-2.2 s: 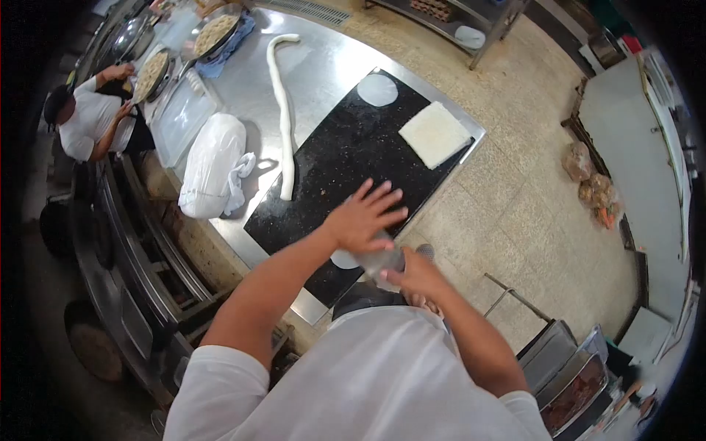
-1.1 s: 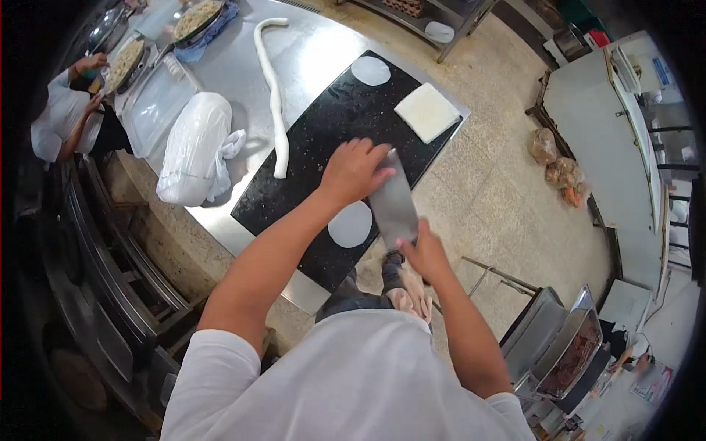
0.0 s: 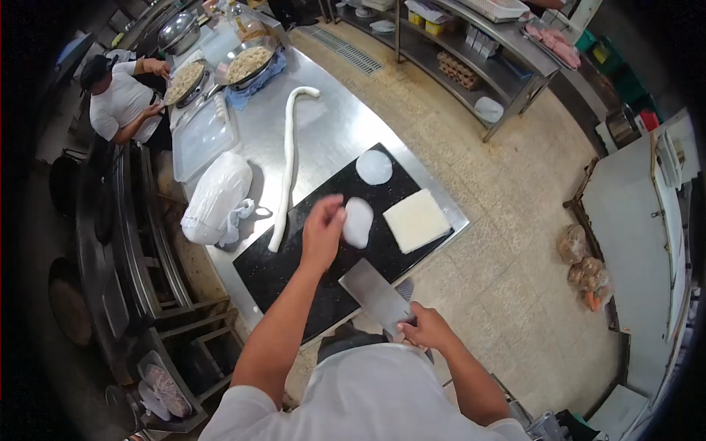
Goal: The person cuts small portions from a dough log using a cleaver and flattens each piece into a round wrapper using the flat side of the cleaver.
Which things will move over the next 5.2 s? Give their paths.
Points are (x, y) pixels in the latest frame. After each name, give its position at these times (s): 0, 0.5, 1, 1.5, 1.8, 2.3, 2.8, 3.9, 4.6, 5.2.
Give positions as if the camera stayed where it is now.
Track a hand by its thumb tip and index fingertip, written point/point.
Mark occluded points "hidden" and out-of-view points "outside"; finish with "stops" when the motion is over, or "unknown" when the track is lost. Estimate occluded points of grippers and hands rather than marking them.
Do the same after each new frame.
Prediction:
steel cleaver with black handle: (376, 295) (420, 234) (288, 256) (325, 289) (421, 284) (362, 300) (334, 330) (335, 329) (351, 305) (355, 301)
small white dough piece / wrapper: (357, 222) (371, 172) stops
small white dough piece / wrapper: hidden hidden (269, 242) hidden hidden hidden hidden hidden (316, 310) (316, 310)
left hand: (343, 209)/(341, 197) (324, 249)/(317, 233) (277, 246)/(268, 238) (267, 263)/(261, 269) (332, 322)/(338, 297) (345, 309)/(347, 275) (345, 326)/(361, 303) (342, 341)/(364, 322) (364, 306)/(382, 281) (365, 304)/(383, 276)
right hand: (402, 322)/(411, 313) (422, 262)/(419, 267) (312, 286)/(318, 281) (348, 325)/(353, 322) (416, 323)/(414, 325) (377, 324)/(384, 324) (342, 344)/(352, 329) (340, 344)/(361, 326) (357, 327)/(380, 310) (356, 325)/(380, 309)

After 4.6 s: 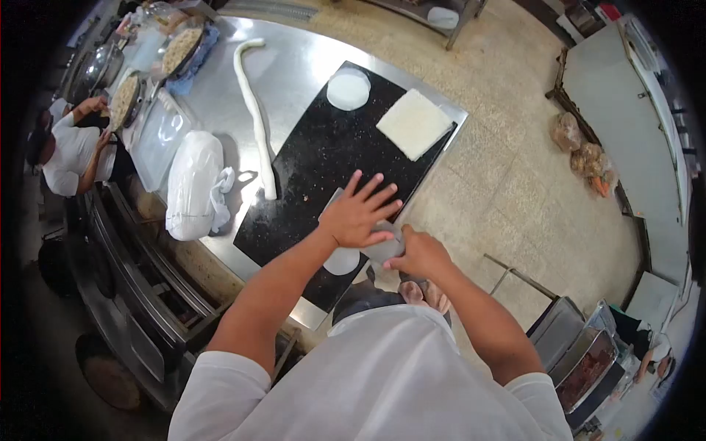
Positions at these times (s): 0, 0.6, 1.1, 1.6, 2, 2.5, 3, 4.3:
steel cleaver with black handle: (375, 237) (378, 231) (375, 226) (392, 277) (337, 256) (418, 200) (412, 145) (418, 146)
small white dough piece / wrapper: (341, 258) (341, 258) (341, 258) (335, 257) (327, 259) (345, 95) stops
left hand: (389, 234)/(399, 200) (389, 230)/(398, 193) (385, 223)/(397, 184) (348, 248)/(338, 236) (326, 263)/(321, 253) (328, 97)/(317, 90) (272, 195)/(255, 198) (370, 245)/(370, 211)
right hand: (390, 259)/(407, 233) (388, 258)/(406, 232) (381, 250)/(403, 227) (403, 314)/(419, 299) (363, 271)/(370, 251) (452, 232)/(458, 219) (421, 179)/(422, 181) (430, 172)/(425, 180)

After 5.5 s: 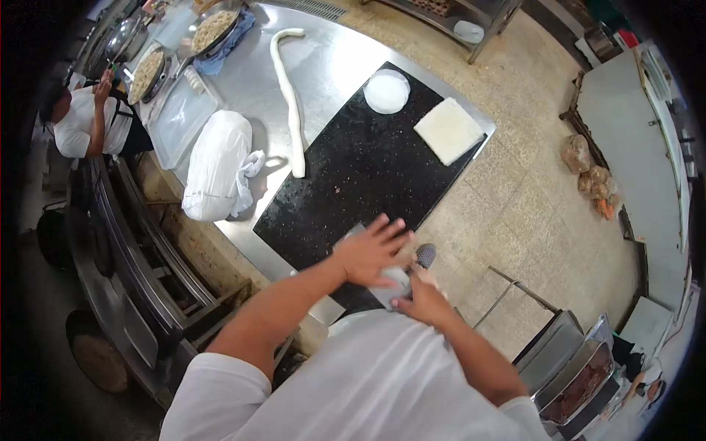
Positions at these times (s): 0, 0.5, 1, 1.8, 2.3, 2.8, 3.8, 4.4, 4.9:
steel cleaver with black handle: (383, 278) (388, 276) (390, 274) (402, 227) (410, 269) (390, 258) (397, 189) (304, 247) (433, 252)
long white dough log: (292, 103) (292, 103) (292, 103) (292, 103) (292, 103) (292, 103) (286, 110) (283, 143) (280, 132)
small white dough piece / wrapper: hidden (358, 243) (358, 243) (358, 243) (356, 251) (387, 226) (385, 96) stops
left hand: (395, 275)/(410, 243) (401, 279)/(418, 248) (401, 273)/(418, 241) (414, 225)/(428, 192) (366, 243)/(359, 233) (375, 204)/(371, 189) (296, 187)/(285, 185) (288, 244)/(280, 238) (363, 273)/(354, 255)
right hand: (392, 299)/(409, 274) (394, 296)/(410, 276) (398, 291)/(411, 266) (409, 252)/(430, 231) (421, 311)/(438, 300) (411, 275)/(418, 261) (413, 230)/(419, 228) (348, 266)/(348, 261) (456, 291)/(462, 286)

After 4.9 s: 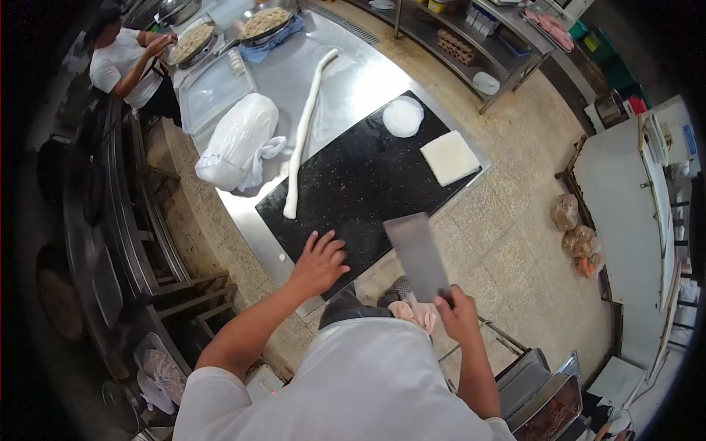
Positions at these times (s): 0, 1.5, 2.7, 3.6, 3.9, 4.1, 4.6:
steel cleaver with black handle: (418, 258) (377, 235) (390, 274) (396, 252) (399, 271) (365, 219) (421, 239)
small white dough piece / wrapper: hidden (354, 240) (354, 240) (354, 240) (353, 243) (352, 240) (404, 130)
left hand: (349, 268)/(344, 250) (386, 240)/(409, 218) (398, 283)/(416, 259) (403, 218)/(393, 191) (365, 235)/(358, 226) (356, 232)/(354, 220) (388, 118)/(384, 114)
right hand: (435, 297)/(440, 295) (384, 258)/(400, 247) (392, 292)/(411, 278) (392, 286)/(412, 274) (407, 306)/(420, 302) (383, 257)/(396, 249) (445, 269)/(451, 262)

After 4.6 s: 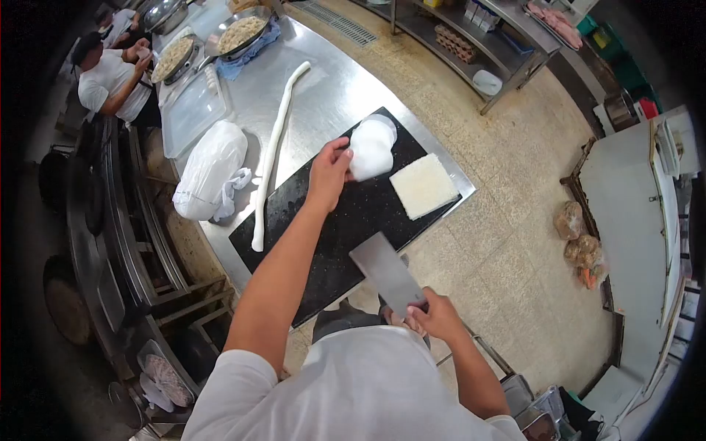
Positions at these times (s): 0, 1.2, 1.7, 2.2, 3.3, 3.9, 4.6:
steel cleaver with black handle: (388, 275) (303, 274) (422, 202) (331, 310) (343, 275) (347, 278) (334, 304)
left hand: (350, 148)/(348, 140) (258, 257)/(252, 256) (350, 292)/(356, 260) (339, 306)/(354, 278) (356, 276)/(375, 248) (360, 272)/(377, 246) (342, 301)/(362, 273)
right hand: (410, 307)/(419, 299) (331, 302)/(335, 295) (429, 225)/(422, 234) (340, 316)/(351, 312) (349, 296)/(373, 283) (350, 300)/(374, 282) (337, 322)/(358, 304)

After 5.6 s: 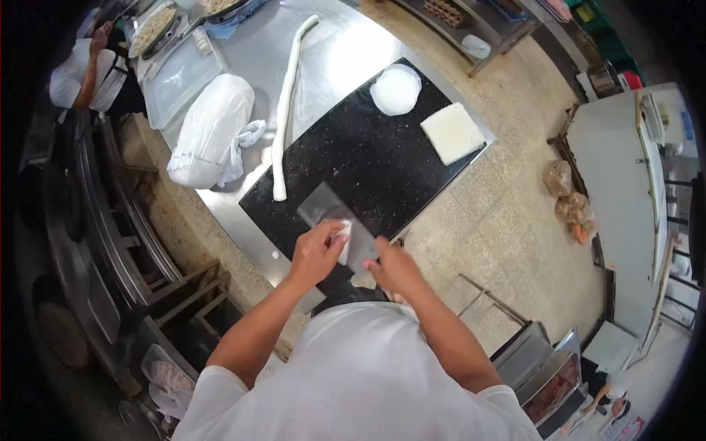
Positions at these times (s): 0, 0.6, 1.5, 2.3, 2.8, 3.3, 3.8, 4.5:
steel cleaver with black handle: (340, 226) (452, 177) (308, 203) (450, 164) (374, 234) (376, 226) (382, 221) (377, 270)
small white dough piece / wrapper: (343, 239) (393, 98) stops
small white dough piece / wrapper: hidden hidden (243, 207) (313, 221) (365, 231) stops
left hand: (344, 234)/(340, 222) (383, 131)/(377, 101) (270, 197)/(265, 195) (387, 222)/(386, 191) (396, 220)/(406, 187) (389, 228)/(409, 198) (396, 216)/(411, 185) (390, 270)/(408, 241)
right hand: (367, 261)/(379, 248) (468, 208)/(468, 212) (347, 237)/(353, 230) (453, 188)/(449, 197) (391, 243)/(403, 237) (384, 250)/(401, 238) (384, 251)/(407, 235) (382, 284)/(401, 264)

